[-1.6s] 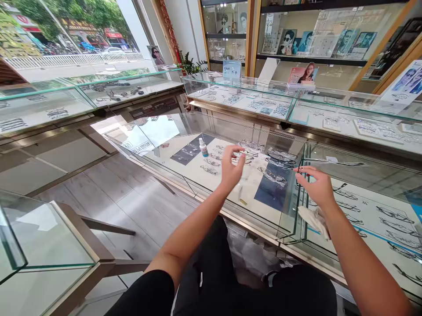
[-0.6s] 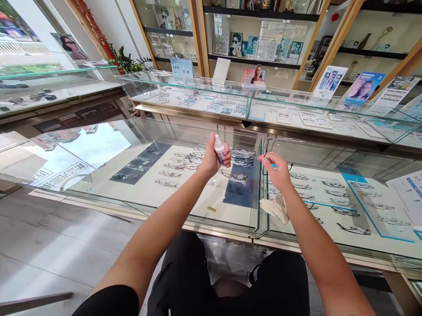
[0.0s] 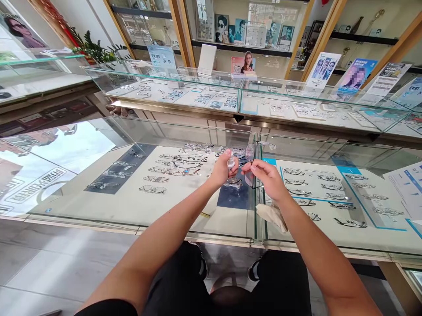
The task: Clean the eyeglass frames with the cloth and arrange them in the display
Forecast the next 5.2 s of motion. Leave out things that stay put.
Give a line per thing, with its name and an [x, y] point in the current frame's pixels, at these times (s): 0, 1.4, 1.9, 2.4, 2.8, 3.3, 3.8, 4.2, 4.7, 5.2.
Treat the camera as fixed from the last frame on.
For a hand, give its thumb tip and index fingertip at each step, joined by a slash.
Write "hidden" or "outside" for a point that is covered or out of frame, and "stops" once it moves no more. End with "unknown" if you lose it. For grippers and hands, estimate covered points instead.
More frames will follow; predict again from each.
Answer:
small white spray bottle: [231, 163] [228, 154] [163, 164] [113, 172] stops
thin dark-rimmed eyeglasses: [251, 167] [261, 158] [273, 150] [274, 149] [275, 148] [275, 149] [279, 149] [276, 151] [258, 163] [252, 168]
beige cleaning cloth: [272, 217] [272, 217] [272, 217] [272, 217] [272, 217] [281, 210] [255, 195] [240, 158] [248, 157] [244, 161]
right hand: [251, 166]/[247, 172] [262, 157]/[259, 162] [274, 149]/[267, 152] [275, 149]/[267, 151] [277, 148]/[269, 151] [277, 148]/[269, 150] [280, 148]/[273, 151] [276, 151]/[271, 155] [260, 161]/[254, 167] [252, 168]/[248, 174]

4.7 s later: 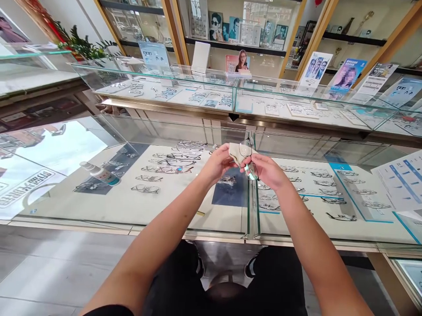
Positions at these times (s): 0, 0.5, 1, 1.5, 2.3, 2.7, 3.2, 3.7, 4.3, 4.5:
thin dark-rimmed eyeglasses: [249, 160] [244, 165] [244, 164] [244, 163] [242, 164] stops
left hand: [237, 151]/[236, 150] [240, 153]/[237, 153] [235, 148]/[230, 151] [237, 150]/[232, 144] [238, 151]/[232, 141] [240, 151]/[236, 155] [240, 153]/[240, 156] [239, 155]/[237, 155] stops
right hand: [251, 157]/[246, 164] [243, 164]/[240, 171] [244, 163]/[241, 170] [244, 161]/[241, 168] [242, 164]/[240, 172] [241, 164]/[241, 173] [242, 165]/[242, 173] [241, 164]/[240, 173] stops

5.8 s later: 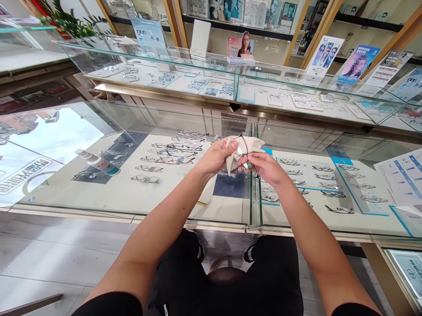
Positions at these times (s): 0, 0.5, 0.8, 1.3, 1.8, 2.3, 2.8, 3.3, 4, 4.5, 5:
thin dark-rimmed eyeglasses: [245, 155] [244, 155] [245, 156] [254, 146] [264, 141] [263, 144] [260, 144] [259, 145] [253, 148] stops
beige cleaning cloth: [242, 149] [241, 149] [242, 148] [238, 153] [248, 166] [249, 167] [248, 166] [249, 168] [244, 168] [245, 164] [247, 165]
left hand: [244, 144]/[243, 150] [241, 138]/[241, 148] [250, 147]/[242, 146] [236, 133]/[243, 140] [255, 155]/[256, 160] [259, 162]/[256, 164] [253, 152]/[253, 162] [255, 157]/[254, 164] [256, 155]/[252, 164] [258, 169]/[256, 160] [256, 155]/[252, 158]
right hand: [247, 156]/[242, 163] [245, 156]/[240, 163] [244, 156]/[240, 165] [258, 147]/[253, 153] [267, 140]/[261, 145] [266, 141]/[261, 146] [259, 145]/[252, 147] [259, 145]/[251, 147] [251, 152]/[246, 157] stops

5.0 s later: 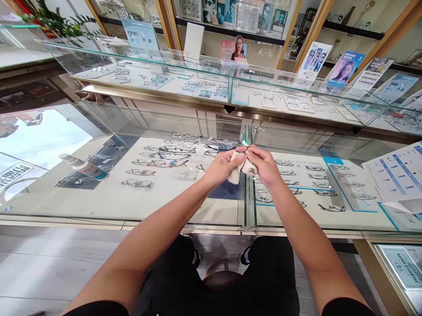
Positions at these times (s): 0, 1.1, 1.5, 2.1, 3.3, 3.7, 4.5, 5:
thin dark-rimmed eyeglasses: [247, 149] [247, 150] [247, 149] [256, 144] [248, 148] [251, 148] [242, 152] [238, 154]
beige cleaning cloth: [240, 167] [242, 167] [240, 168] [235, 159] [238, 169] [235, 155] [235, 153] [234, 152]
left hand: [249, 157]/[246, 160] [244, 151]/[246, 161] [250, 160]/[246, 161] [233, 138]/[241, 146] [244, 148]/[246, 159] [231, 137]/[234, 148] [240, 150]/[243, 146] [231, 138]/[234, 150]
right hand: [245, 152]/[241, 156] [246, 152]/[247, 153] [246, 151]/[247, 154] [258, 143]/[259, 147] [244, 152]/[245, 155] [253, 150]/[252, 155] [241, 158]/[241, 163] [237, 158]/[237, 162]

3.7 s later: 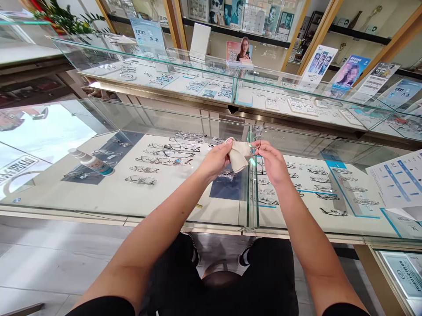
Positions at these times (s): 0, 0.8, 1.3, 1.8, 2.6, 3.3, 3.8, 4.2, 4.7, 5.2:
thin dark-rimmed eyeglasses: [256, 148] [246, 153] [242, 154] [286, 133] [305, 163] [251, 177] [252, 112] [247, 6] [249, 62] [250, 69]
beige cleaning cloth: [239, 155] [240, 153] [239, 152] [257, 167] [272, 196] [265, 198] stops
left hand: [237, 138]/[239, 148] [245, 150]/[248, 147] [237, 138]/[239, 150] [251, 155]/[256, 154] [270, 196]/[268, 177] [242, 195]/[226, 151] [236, 128]/[209, 83] [221, 40]/outside [235, 77]/[203, 32] [240, 84]/[210, 49]
right hand: [258, 151]/[257, 156] [246, 158]/[245, 163] [242, 158]/[241, 162] [290, 137]/[287, 141] [315, 158]/[313, 168] [256, 178]/[265, 184] [285, 74]/[270, 99] [302, 73]/[353, 2] [266, 92]/[288, 64] [266, 91]/[287, 69]

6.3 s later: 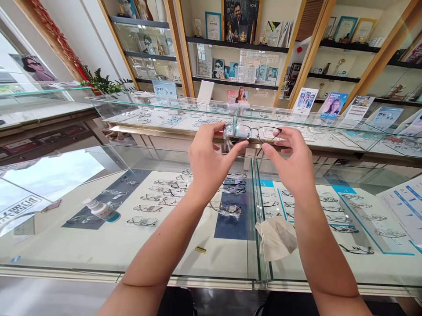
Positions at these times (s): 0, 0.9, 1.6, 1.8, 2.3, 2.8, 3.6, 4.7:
left hand: [247, 142]/[227, 126] [245, 143]/[229, 129] [247, 144]/[228, 125] [244, 143]/[224, 123] [242, 145]/[221, 120] [241, 140]/[222, 118] [239, 139]/[221, 116] [243, 142]/[228, 119]
right hand: [264, 146]/[275, 130] [266, 145]/[276, 128] [266, 147]/[274, 128] [266, 145]/[274, 121] [261, 145]/[270, 121] [262, 143]/[271, 118] [267, 138]/[270, 120] [284, 130]/[271, 123]

